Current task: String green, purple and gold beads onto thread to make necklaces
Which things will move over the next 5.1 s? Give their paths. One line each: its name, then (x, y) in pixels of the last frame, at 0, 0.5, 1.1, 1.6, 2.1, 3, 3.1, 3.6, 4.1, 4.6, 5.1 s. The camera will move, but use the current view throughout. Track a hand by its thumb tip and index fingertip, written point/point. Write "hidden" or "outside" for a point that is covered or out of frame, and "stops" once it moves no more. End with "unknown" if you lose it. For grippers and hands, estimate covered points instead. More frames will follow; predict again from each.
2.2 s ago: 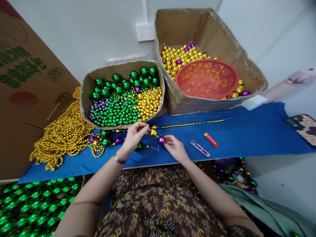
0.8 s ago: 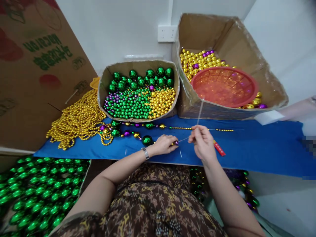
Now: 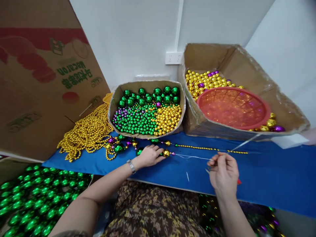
green, purple and gold bead necklace: (135, 145) (142, 149) (149, 149) stops
long beading needle: (244, 143) (269, 144) (195, 148) (173, 143) (170, 150) (171, 156) (171, 156) (172, 158) (174, 159) (177, 144) (174, 147)
large green bead: hidden hidden hidden (151, 121) (149, 137) (161, 149) (161, 149) (164, 151) (167, 153) (184, 153) (181, 154)
left hand: (164, 158)/(164, 150) (162, 161)/(162, 153) (149, 103)/(144, 98) (147, 117)/(151, 119) (144, 132)/(153, 134) (160, 147)/(163, 139) (161, 147)/(163, 139) (163, 149)/(166, 140) (167, 153)/(170, 142) (168, 131)/(170, 128) (165, 134)/(166, 132)
right hand: (221, 155)/(218, 153) (241, 152)/(238, 153) (195, 155)/(194, 150) (181, 157)/(176, 152) (184, 165)/(178, 159) (181, 166)/(176, 162) (181, 166)/(176, 163) (183, 167)/(178, 163) (183, 167)/(177, 163) (191, 163)/(187, 162) (189, 164)/(185, 162)

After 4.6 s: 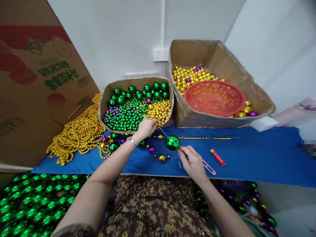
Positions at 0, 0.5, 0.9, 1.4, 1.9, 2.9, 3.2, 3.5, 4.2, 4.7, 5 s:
long beading needle: (166, 136) (165, 139) (165, 140) (167, 140) (170, 147) (196, 124) (179, 129) (172, 127) (168, 133) (168, 134) (169, 136)
large green bead: (172, 142) (170, 143) (169, 144) (171, 145) (175, 152) (177, 156) stops
small gold bead: hidden (156, 127) (155, 128) (157, 132) (170, 148) (183, 159) (183, 159) (183, 159) hidden hidden hidden
purple bead: (149, 101) (149, 101) (149, 101) (149, 101) (149, 101) (149, 101) (149, 101) (149, 100) (155, 120) (154, 121) (159, 127)
left hand: (158, 125)/(160, 123) (155, 127)/(155, 125) (154, 128)/(152, 127) (159, 132)/(156, 128) (171, 144)/(171, 146) (175, 134)/(178, 132) (151, 107)/(153, 106) (153, 100)/(151, 98) (152, 116)/(155, 117) (152, 117)/(155, 117) (160, 127)/(159, 121)
right hand: (180, 151)/(176, 151) (178, 152)/(174, 151) (178, 153)/(174, 151) (180, 153)/(176, 150) (179, 156)/(177, 153) (187, 142)/(185, 136) (181, 146)/(179, 144) (179, 143)/(175, 140) (180, 146)/(174, 142) stops

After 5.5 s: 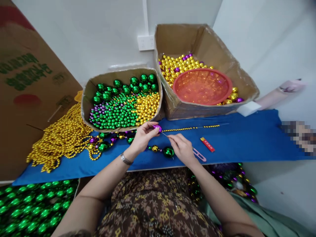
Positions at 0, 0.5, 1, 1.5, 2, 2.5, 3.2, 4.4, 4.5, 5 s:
green, purple and gold bead necklace: (130, 140) (130, 140) (132, 139) (132, 139) (127, 136) (125, 136) (124, 138) (127, 152) (127, 154) (124, 155)
long beading needle: (164, 134) (168, 126) (198, 121) (219, 126) (198, 141) (203, 150) stops
large green bead: (168, 152) (168, 152) (168, 152) (158, 151) (161, 152) (165, 151) (158, 154) (136, 173) (139, 175) hidden
purple bead: (157, 129) (168, 137) (163, 138) (158, 140) (157, 138) (155, 140) (151, 140) (146, 147) hidden hidden
piece of white thread: hidden hidden hidden hidden hidden hidden hidden (151, 127) (154, 122) (159, 113)
left hand: (158, 129)/(158, 124) (171, 131)/(172, 131) (176, 137)/(174, 140) (166, 131)/(165, 135) (159, 125)/(158, 127) (157, 122)/(157, 125) (155, 122)/(154, 125) (160, 128)/(157, 132) stops
right hand: (171, 139)/(167, 137) (168, 142)/(167, 142) (197, 121)/(193, 123) (237, 116)/(233, 120) (199, 142)/(198, 142) (224, 126)/(220, 124) (192, 123)/(182, 117) (166, 109)/(164, 114) (163, 88)/(163, 100) outside/(172, 4)

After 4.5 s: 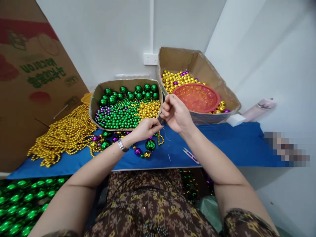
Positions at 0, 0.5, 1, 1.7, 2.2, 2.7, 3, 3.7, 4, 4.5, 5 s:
green, purple and gold bead necklace: (132, 146) (132, 144) (130, 137) (120, 138) (120, 137) (118, 137) (118, 139) (112, 139) (113, 137) (115, 139) (116, 138)
large green bead: (150, 145) (146, 144) (155, 153) (149, 152) (148, 155) (147, 156) (144, 160) (138, 146) (143, 145) (141, 150) (143, 143)
purple bead: hidden hidden hidden (147, 143) (145, 148) (143, 149) (143, 154) (141, 147) (141, 144) (140, 140) (140, 137)
piece of white thread: (161, 113) (164, 109) (179, 119) (204, 134) stops
left hand: (163, 127)/(158, 131) (163, 124)/(159, 129) (168, 139)/(164, 142) (154, 126)/(153, 128) (153, 134)/(155, 131) (147, 135)/(149, 131) (151, 140)/(154, 136) (146, 130)/(154, 124) (145, 129)/(153, 124) (148, 131)/(152, 125) (147, 132)/(156, 126)
right hand: (167, 93)/(166, 102) (172, 40)/(177, 50) unknown

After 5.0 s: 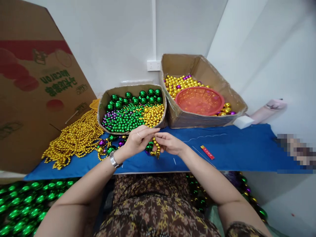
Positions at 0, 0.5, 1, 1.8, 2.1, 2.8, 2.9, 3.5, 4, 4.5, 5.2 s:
green, purple and gold bead necklace: (123, 141) (123, 142) (136, 146) (134, 147) (129, 154) (117, 155) (118, 153) (113, 148) (117, 150) (125, 152) (121, 148)
large green bead: (149, 145) (147, 150) (151, 140) (145, 139) (149, 148) (146, 154) (146, 154) (135, 129) (135, 132) (140, 148) (138, 136)
purple bead: (146, 140) (146, 137) (146, 134) (148, 129) (145, 137) (145, 142) (145, 142) (134, 117) (135, 121) (138, 136) (135, 125)
left hand: (152, 135)/(161, 129) (152, 135)/(159, 129) (140, 133)/(139, 138) (138, 119)/(137, 125) (135, 130)/(139, 134) (130, 133)/(140, 134) (131, 133)/(140, 134) (120, 107)/(124, 112) (122, 109)/(126, 114) (127, 123)/(130, 128) (127, 110)/(125, 118)
right hand: (154, 138)/(148, 140) (155, 142)/(153, 144) (165, 135)/(165, 139) (169, 109)/(169, 118) (161, 119)/(167, 125) (155, 141)/(149, 137) (157, 140)/(150, 140) (131, 91)/(123, 64) (138, 97)/(134, 65) (144, 133)/(146, 132) (144, 123)/(151, 125)

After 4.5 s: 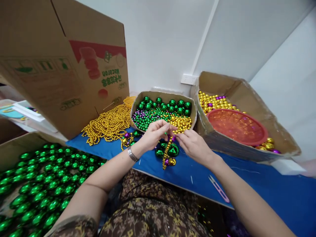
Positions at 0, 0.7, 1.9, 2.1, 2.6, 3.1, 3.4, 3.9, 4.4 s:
green, purple and gold bead necklace: (157, 149) (158, 144) (154, 142) (159, 144) (169, 154) (164, 150) (164, 150) (168, 153) (158, 144)
large green bead: (172, 150) (175, 138) (184, 145) (189, 143) (184, 150) (182, 159) (180, 157) (183, 157) (186, 160)
purple bead: (172, 138) (176, 128) (184, 135) (186, 137) (182, 140) (177, 146) (176, 144) (180, 148) (181, 151)
left hand: (172, 124)/(170, 129) (180, 113)/(172, 119) (182, 129)/(180, 134) (184, 132)/(183, 136) (186, 131)/(182, 136) (187, 138)/(180, 140) (183, 131)/(178, 136) (184, 138)/(180, 143) (184, 143)/(178, 148)
right hand: (177, 137)/(176, 137) (181, 128)/(185, 132) (187, 139)/(188, 147) (185, 145)/(181, 150) (187, 146)/(186, 136) (182, 141)/(178, 139) (185, 145)/(182, 136) (187, 149)/(182, 145) (183, 143)/(179, 138)

